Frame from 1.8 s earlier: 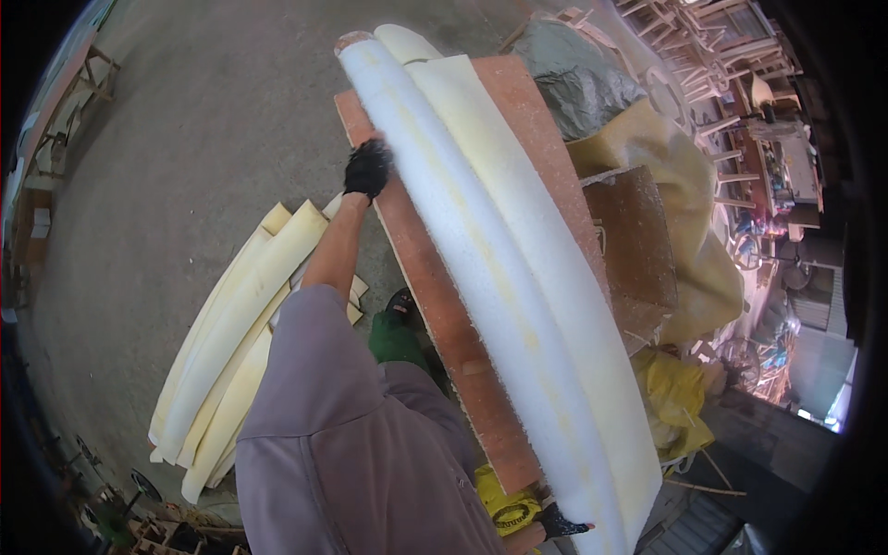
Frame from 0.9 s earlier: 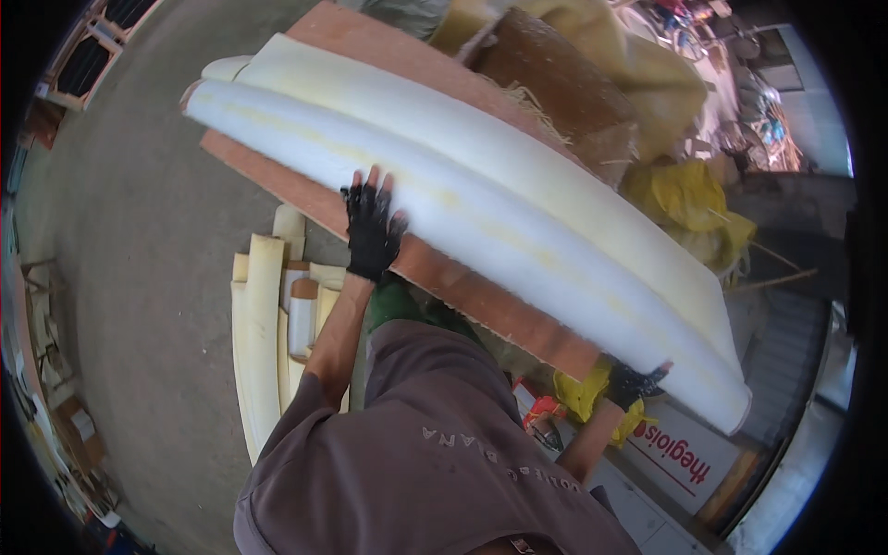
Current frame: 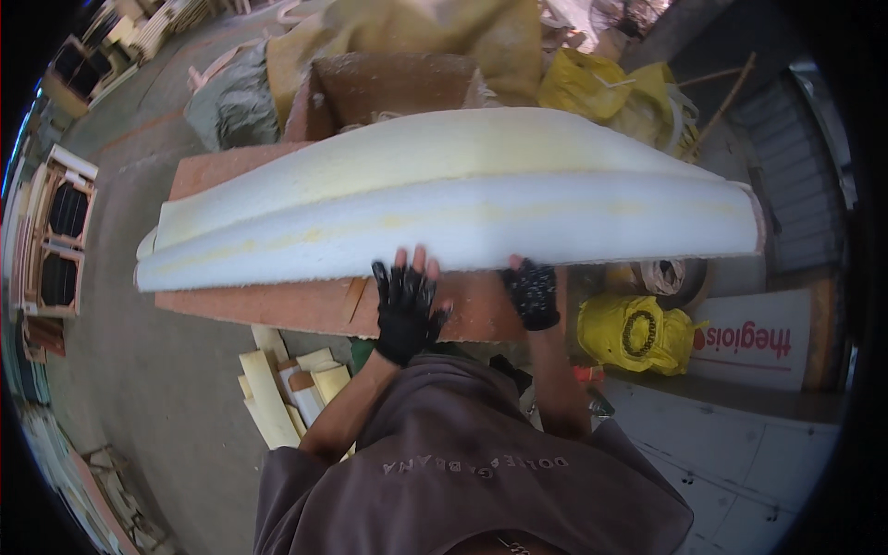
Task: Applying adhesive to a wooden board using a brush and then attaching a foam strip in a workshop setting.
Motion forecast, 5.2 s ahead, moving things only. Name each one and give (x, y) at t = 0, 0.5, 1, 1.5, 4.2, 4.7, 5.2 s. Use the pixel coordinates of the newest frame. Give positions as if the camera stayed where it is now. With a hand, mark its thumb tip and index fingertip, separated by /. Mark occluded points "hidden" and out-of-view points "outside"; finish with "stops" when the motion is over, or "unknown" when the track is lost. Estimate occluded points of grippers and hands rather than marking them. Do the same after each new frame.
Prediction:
long foam-covered wooden board: (451, 205) (486, 212) (385, 227) (280, 256) (376, 273) stops
flat wooden stick: hidden hidden hidden hidden (377, 417) (446, 319) (489, 286)
left hand: (449, 302)/(436, 262) (404, 329)/(410, 318) (316, 256)/(324, 245) (191, 283)/(184, 284) (385, 432)/(386, 430) (464, 528)/(467, 531) (431, 429)/(432, 427)
right hand: (509, 263)/(513, 263) (503, 264)/(502, 257) (531, 271)/(508, 260) (444, 214)/(439, 205) (417, 431)/(416, 428) (472, 348)/(471, 354) (508, 303)/(504, 294)

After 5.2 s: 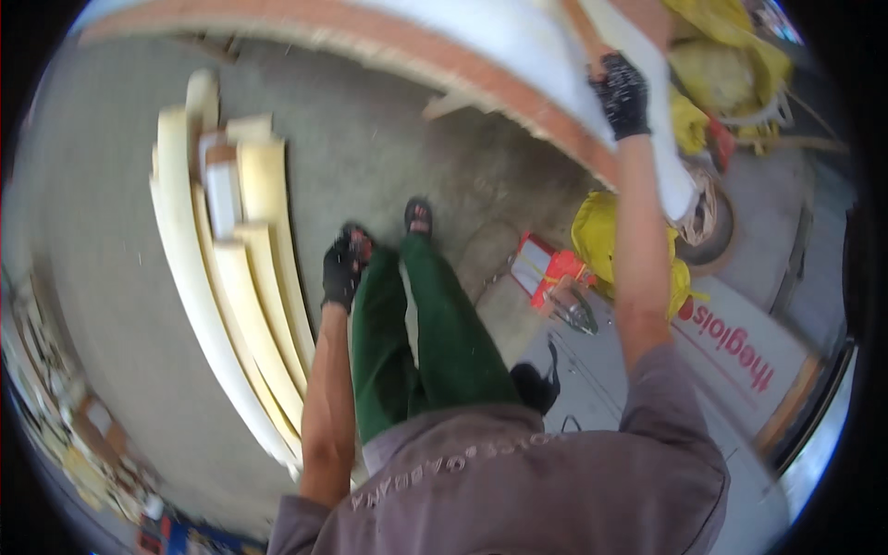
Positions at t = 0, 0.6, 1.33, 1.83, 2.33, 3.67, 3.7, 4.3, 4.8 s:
flat wooden stick: (583, 31) (397, 191) (371, 102) (678, 43) (633, 8) (621, 248) (606, 243) (381, 112) hidden
left hand: (362, 241)/(365, 238) (342, 322)/(339, 320) (322, 268)/(328, 267) (279, 320)/(286, 326) (346, 319)/(346, 315) (659, 196)/(683, 178) (659, 195)/(679, 182) (304, 314)/(294, 309) (303, 301)/(302, 297)
right hand: (598, 75)/(602, 55) (422, 245)/(429, 228) (395, 185)/(413, 163) (674, 54)/(687, 45) (653, 54)/(656, 51) (602, 294)/(599, 283) (591, 298)/(588, 287) (388, 168)/(406, 146) (348, 34)/(362, 27)

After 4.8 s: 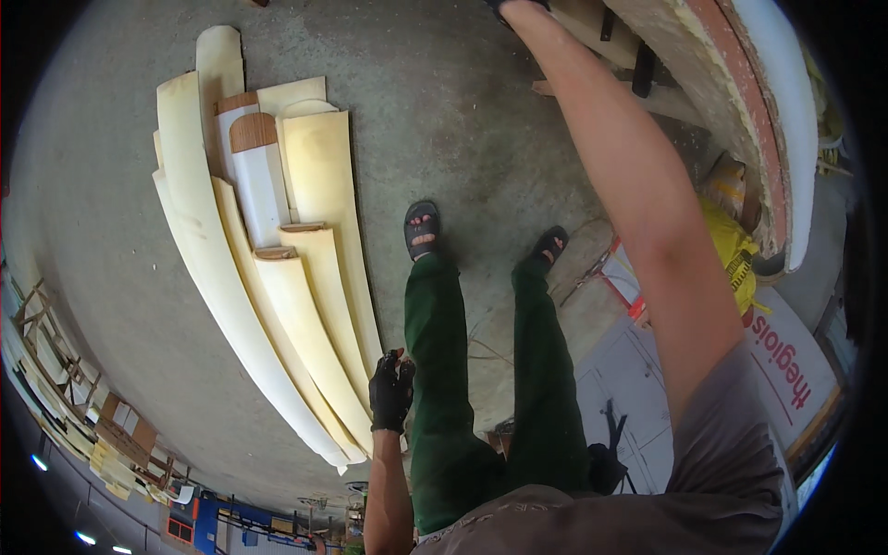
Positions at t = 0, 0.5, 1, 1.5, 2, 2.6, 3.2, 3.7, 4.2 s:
metal air gun with hose: (590, 273) (590, 273) (590, 273) (587, 279) (628, 278) hidden hidden hidden hidden
left hand: (410, 363)/(404, 354) (420, 351)/(418, 344) (618, 313)/(618, 298) (492, 318)/(481, 313) (585, 339)/(582, 325) outside/(603, 554) unknown
right hand: outside outside (618, 283)/(602, 273) (570, 250)/(568, 254) (581, 276)/(585, 272) outside unknown

